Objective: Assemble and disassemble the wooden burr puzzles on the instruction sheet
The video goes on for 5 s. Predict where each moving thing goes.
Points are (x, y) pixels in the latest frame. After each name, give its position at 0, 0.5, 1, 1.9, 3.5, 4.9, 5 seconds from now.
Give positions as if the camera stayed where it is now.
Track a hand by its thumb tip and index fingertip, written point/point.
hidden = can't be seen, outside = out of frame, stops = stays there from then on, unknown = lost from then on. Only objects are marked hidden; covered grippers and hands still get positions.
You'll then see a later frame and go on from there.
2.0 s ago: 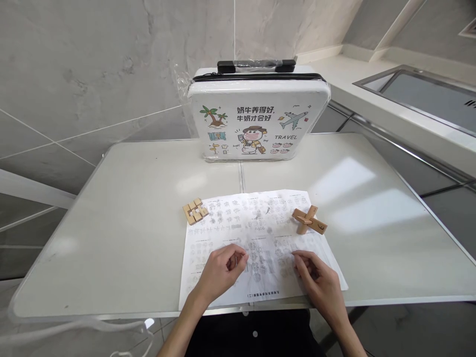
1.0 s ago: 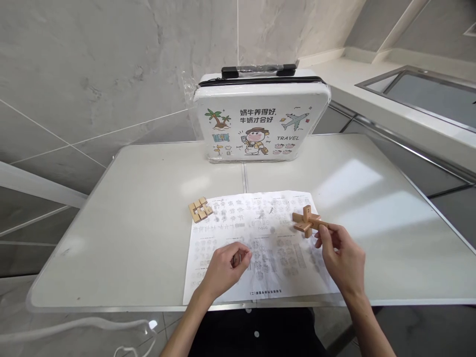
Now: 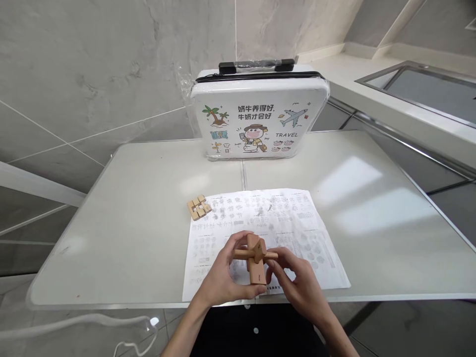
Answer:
flat wooden puzzle piece with stepped notch: (257, 263) (256, 268) (257, 278) (261, 265) (269, 282) (258, 250) (257, 248)
left hand: (267, 293)/(254, 235) (263, 301)/(253, 240) (264, 316)/(255, 243) (273, 310)/(264, 238) (268, 300)/(273, 249) (269, 257)/(258, 246) (268, 255)/(258, 245)
right hand: (268, 261)/(261, 261) (266, 263)/(260, 265) (269, 269)/(262, 273) (266, 273)/(259, 285) unknown

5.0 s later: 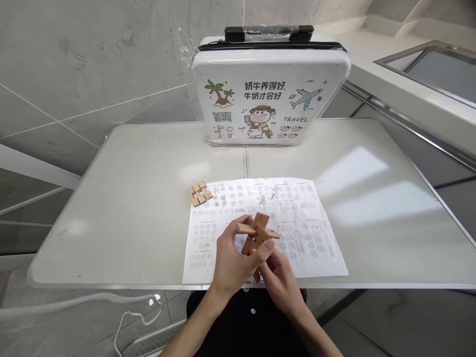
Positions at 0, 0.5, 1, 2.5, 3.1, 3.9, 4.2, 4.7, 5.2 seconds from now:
flat wooden puzzle piece with stepped notch: (257, 236) (255, 237) (266, 228) (256, 235) (253, 241) (249, 207) (245, 195) (240, 191) (237, 190)
flat wooden puzzle piece with C-shaped notch: hidden hidden (231, 215) (212, 192) stops
flat wooden puzzle piece with central slot: hidden hidden (268, 227) (257, 230) (253, 226) (229, 191) (235, 193) (234, 192) (229, 191)
left hand: (269, 243)/(259, 233) (267, 239)/(259, 235) (242, 221)/(229, 202) (234, 212)/(235, 200) (241, 227)/(243, 225) (226, 195)/(223, 203) (232, 201)/(235, 196) (239, 207)/(240, 190) (237, 205)/(235, 193)
right hand: (254, 249)/(254, 266) (253, 249)/(251, 266) (263, 244)/(259, 257) (255, 248)/(254, 263) (254, 252)/(260, 269) (251, 215)/(261, 229) (248, 200)/(252, 212) (243, 196)/(245, 206) (243, 197)/(248, 205)

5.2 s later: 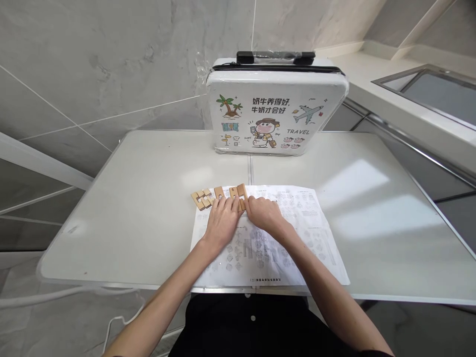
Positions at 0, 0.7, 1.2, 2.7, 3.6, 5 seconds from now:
small light wooden burr puzzle: (202, 199) (202, 199) (202, 199) (202, 196) (207, 202) (268, 244)
left hand: (242, 209)/(240, 197) (213, 232)/(213, 234) (210, 231)/(209, 238) (208, 210)/(201, 201) (215, 211)/(205, 191) (268, 265)/(258, 231)
right hand: (248, 202)/(252, 210) (257, 210)/(261, 223) (305, 248)/(305, 263) (304, 246)/(301, 261) (303, 245)/(301, 260) (277, 257)/(280, 253)

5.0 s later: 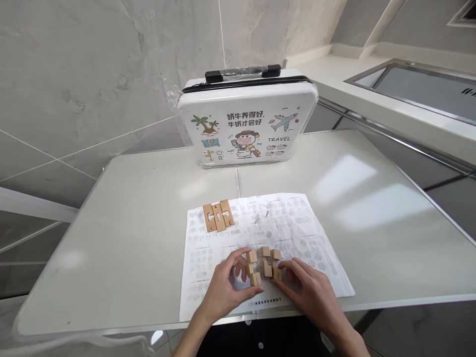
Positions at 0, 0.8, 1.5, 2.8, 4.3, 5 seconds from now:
small light wooden burr puzzle: (263, 266) (256, 272) (255, 271) (251, 265) (254, 275) (254, 276)
left hand: (265, 290)/(253, 250) (264, 296)/(253, 254) (265, 302)/(254, 259) (262, 286)/(249, 251) (267, 305)/(256, 260) (265, 305)/(257, 260)
right hand: (276, 278)/(279, 272) (269, 275)/(263, 269) (267, 269)/(262, 265) (272, 276)/(267, 267) (271, 282)/(260, 274) (269, 281)/(262, 269)

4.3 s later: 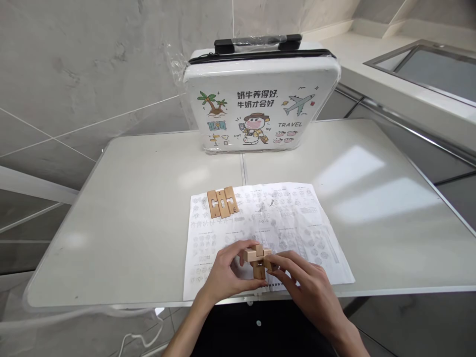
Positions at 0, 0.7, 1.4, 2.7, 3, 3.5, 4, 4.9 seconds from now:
flat wooden puzzle piece with stepped notch: (231, 199) (231, 199) (231, 199) (231, 199) (231, 199) (231, 199) (233, 199) (267, 236)
flat wooden puzzle piece with C-shaped notch: (213, 203) (213, 203) (213, 203) (213, 203) (213, 203) (213, 203) (221, 202) (258, 244)
flat wooden puzzle piece with central slot: (222, 203) (222, 203) (222, 203) (222, 203) (222, 203) (222, 203) (227, 201) (263, 240)
small light wooden burr puzzle: (258, 260) (257, 260) (259, 265) (308, 189) stops
left hand: (269, 288)/(259, 246) (268, 287)/(260, 245) (267, 291)/(264, 246) (263, 275)/(265, 255) (261, 273)/(265, 255) (240, 231)/(234, 216) (236, 213)/(228, 186) (273, 260)/(270, 219)
right hand: (275, 267)/(263, 258) (273, 265)/(266, 254) (269, 258)/(269, 274) (315, 188)/(315, 196) (320, 193)/(319, 200) (314, 254)/(309, 254) (313, 251)/(307, 253) (308, 252)/(303, 254)

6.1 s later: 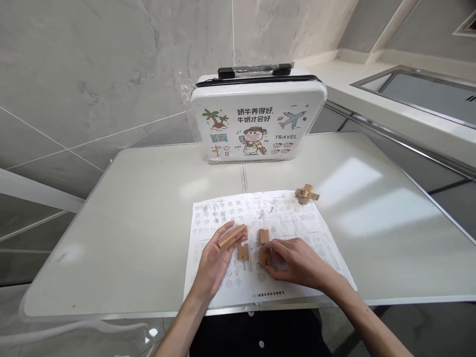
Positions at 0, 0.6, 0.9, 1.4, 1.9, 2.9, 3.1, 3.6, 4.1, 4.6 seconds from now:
flat wooden puzzle piece with stepped notch: (264, 247) (245, 272) (248, 278) (253, 292) (244, 270) (252, 281) (252, 282) (251, 283) (252, 287) (222, 264)
flat wooden puzzle piece with central slot: (232, 237) (235, 240) (236, 247) (241, 259) (232, 248) (245, 274) (245, 274) (245, 276) (244, 284) (220, 259)
left hand: (213, 242)/(235, 222) (212, 234)/(244, 228) (213, 241)/(245, 235) (223, 256)/(256, 258) (212, 248)/(241, 239) (244, 307)/(250, 248) (242, 307)/(251, 250) (242, 315)/(252, 255) (231, 280)/(249, 265) (215, 245)/(224, 250)
right hand: (273, 262)/(270, 259) (264, 301)/(252, 284) (264, 306)/(253, 287) (270, 320)/(260, 302) (257, 289)/(250, 271) (257, 276)/(245, 279) (256, 275)/(246, 279) (255, 275)/(248, 284) (253, 276)/(247, 290) (249, 256)/(249, 241)

